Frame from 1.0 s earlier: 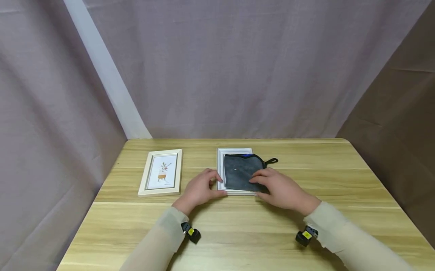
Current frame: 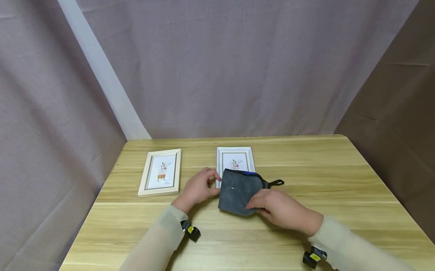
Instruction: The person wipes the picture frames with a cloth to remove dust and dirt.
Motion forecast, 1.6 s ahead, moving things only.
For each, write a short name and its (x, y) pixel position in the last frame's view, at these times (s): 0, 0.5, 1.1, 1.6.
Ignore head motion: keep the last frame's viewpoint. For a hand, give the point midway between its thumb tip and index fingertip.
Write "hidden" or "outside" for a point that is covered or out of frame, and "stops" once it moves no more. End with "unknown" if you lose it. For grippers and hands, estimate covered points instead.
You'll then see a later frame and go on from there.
dark gray cleaning cloth: (241, 193) (237, 223) (241, 226) (241, 226)
right hand: (257, 208) (257, 241) (256, 183) (256, 168)

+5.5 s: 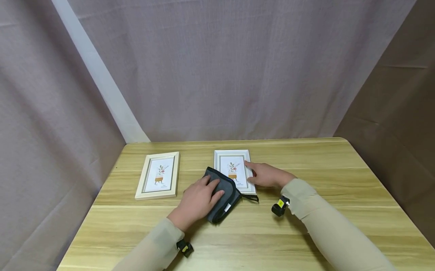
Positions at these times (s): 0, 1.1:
dark gray cleaning cloth: (217, 194) (216, 181)
left hand: (228, 185) (226, 171)

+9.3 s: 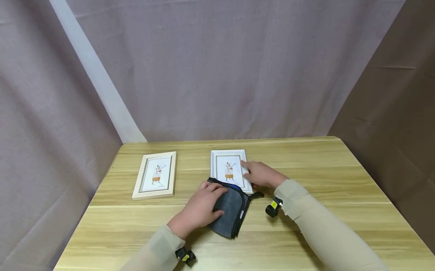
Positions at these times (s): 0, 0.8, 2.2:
dark gray cleaning cloth: (225, 208) (232, 224) (232, 229)
white picture frame: (230, 172) (230, 172) (263, 166)
left hand: (233, 199) (241, 219) (234, 212)
right hand: (248, 167) (249, 167) (284, 162)

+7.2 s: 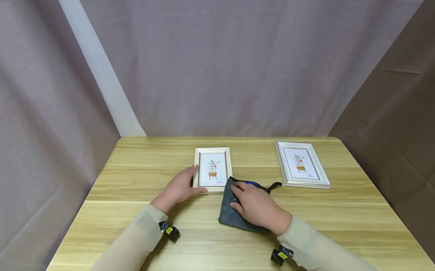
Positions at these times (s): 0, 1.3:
dark gray cleaning cloth: (245, 205) (239, 171)
right hand: (237, 194) (234, 161)

